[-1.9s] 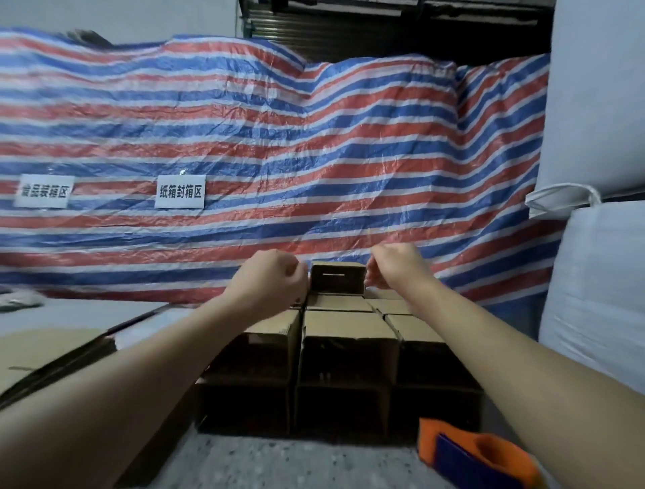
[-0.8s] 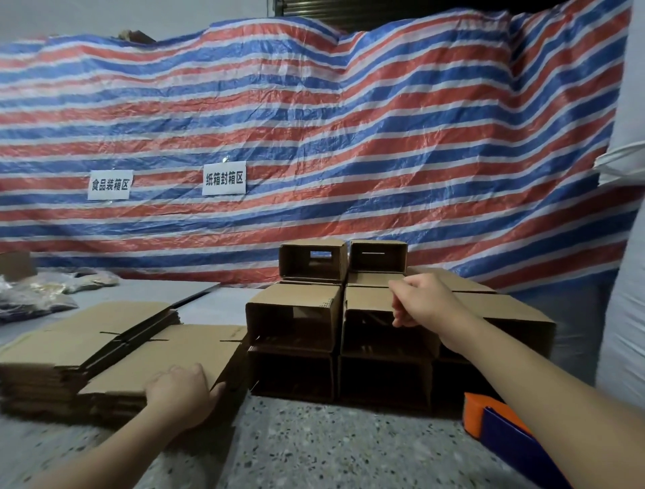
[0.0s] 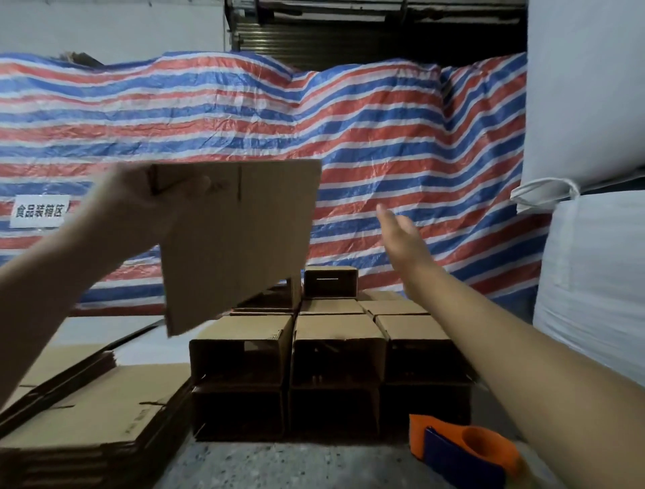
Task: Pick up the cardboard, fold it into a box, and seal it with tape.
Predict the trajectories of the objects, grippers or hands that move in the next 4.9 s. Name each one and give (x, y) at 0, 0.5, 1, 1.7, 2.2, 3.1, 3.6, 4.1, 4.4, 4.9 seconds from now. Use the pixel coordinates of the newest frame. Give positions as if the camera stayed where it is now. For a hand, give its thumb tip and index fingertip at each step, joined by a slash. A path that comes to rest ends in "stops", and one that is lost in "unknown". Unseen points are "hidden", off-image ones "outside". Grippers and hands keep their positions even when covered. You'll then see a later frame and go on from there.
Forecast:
brown cardboard box: (229, 347) (342, 294) (352, 454) (355, 455) (354, 469) (362, 470) (363, 474) stops
right hand: (378, 202)/(374, 220) (428, 189)/(414, 214) (421, 355)/(410, 381) (413, 359)/(405, 382) (422, 367)/(404, 375) (441, 377)/(400, 397) (440, 378)/(403, 404) (440, 379)/(404, 398) (416, 391)/(401, 421) (417, 400)/(409, 429)

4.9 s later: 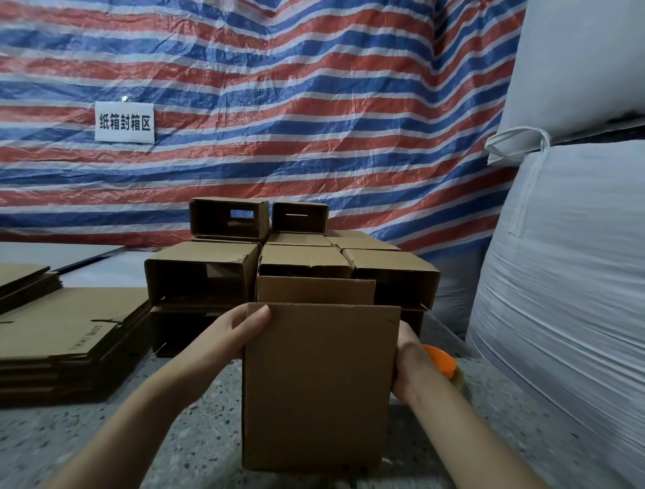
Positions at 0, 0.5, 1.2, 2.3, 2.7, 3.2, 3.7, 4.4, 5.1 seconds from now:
brown cardboard box: (319, 378) (318, 380) (318, 386) (320, 389) (319, 392) (320, 391) (319, 392) (321, 386) (321, 386)
orange and blue tape dispenser: (442, 366) (442, 366) (442, 366) (442, 366) (416, 378) (400, 270) (350, 273) (338, 273) (360, 279)
left hand: (273, 313)/(282, 312) (279, 315)/(271, 303) (275, 315)/(283, 299) (326, 306)/(328, 305) (324, 305)/(327, 306) (322, 308)/(329, 308) (319, 303)/(328, 306) (283, 251)/(288, 268) unknown
right hand: (375, 319)/(366, 340) (391, 293)/(351, 311) (369, 310)/(355, 308) (395, 334)/(414, 348) (388, 368)/(411, 364) (406, 227)/(395, 256) (337, 224)/(350, 254) (329, 228)/(340, 258) (340, 240)/(343, 248)

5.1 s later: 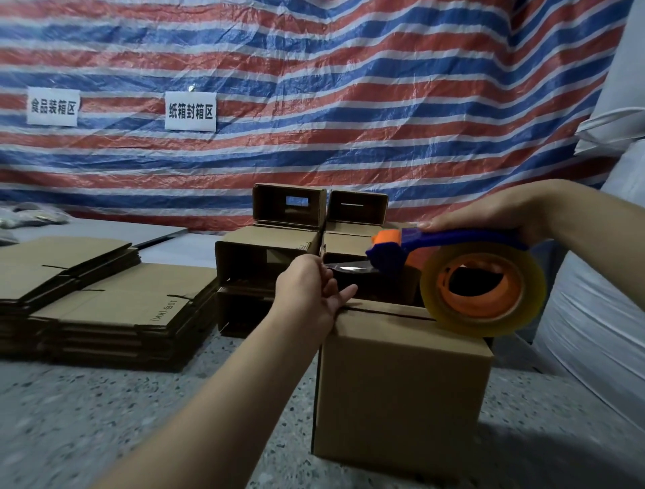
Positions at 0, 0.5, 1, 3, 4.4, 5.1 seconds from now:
orange and blue tape dispenser: (464, 277) (458, 283) (453, 284) hidden outside (513, 379)
right hand: (423, 231)/(421, 241) (405, 244)/(414, 247) (395, 249)/(411, 253) unknown

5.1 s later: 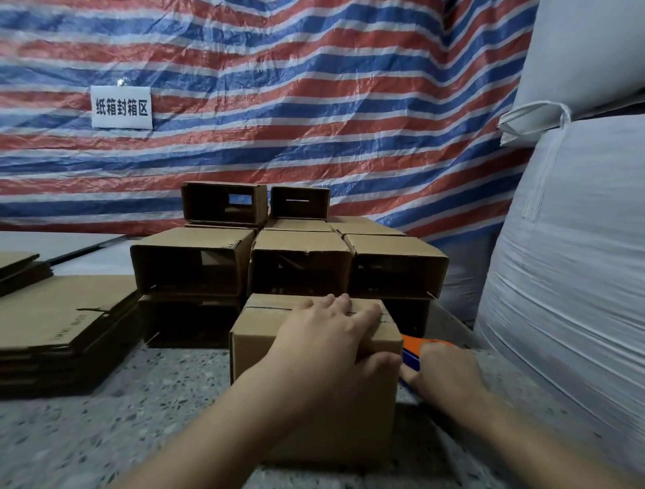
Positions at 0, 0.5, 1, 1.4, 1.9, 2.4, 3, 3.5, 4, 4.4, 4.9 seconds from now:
brown cardboard box: (314, 381) (316, 382) (315, 381) (315, 381) (319, 380) (317, 382) (319, 379) (310, 371) (300, 405) (299, 410) (250, 182)
orange and blue tape dispenser: (423, 358) (425, 383) stops
left hand: (398, 354)/(382, 299) (395, 353)/(380, 300) (396, 354)/(380, 297) (398, 353)/(378, 296) (397, 351)/(363, 286) (321, 268)/(314, 265) (243, 288)/(253, 317) (232, 257)/(265, 312) (251, 327)/(238, 383) (225, 328)/(232, 349) (162, 117)/(185, 157)
right hand: (389, 357)/(420, 361) (416, 301)/(389, 343) (389, 325)/(367, 343) (400, 308)/(390, 328) (389, 301)/(362, 321) (353, 300)/(352, 285) (391, 294)/(369, 322) (391, 271)/(367, 332) (374, 327)/(366, 369) (366, 351)/(338, 369) (318, 133)/(288, 147)

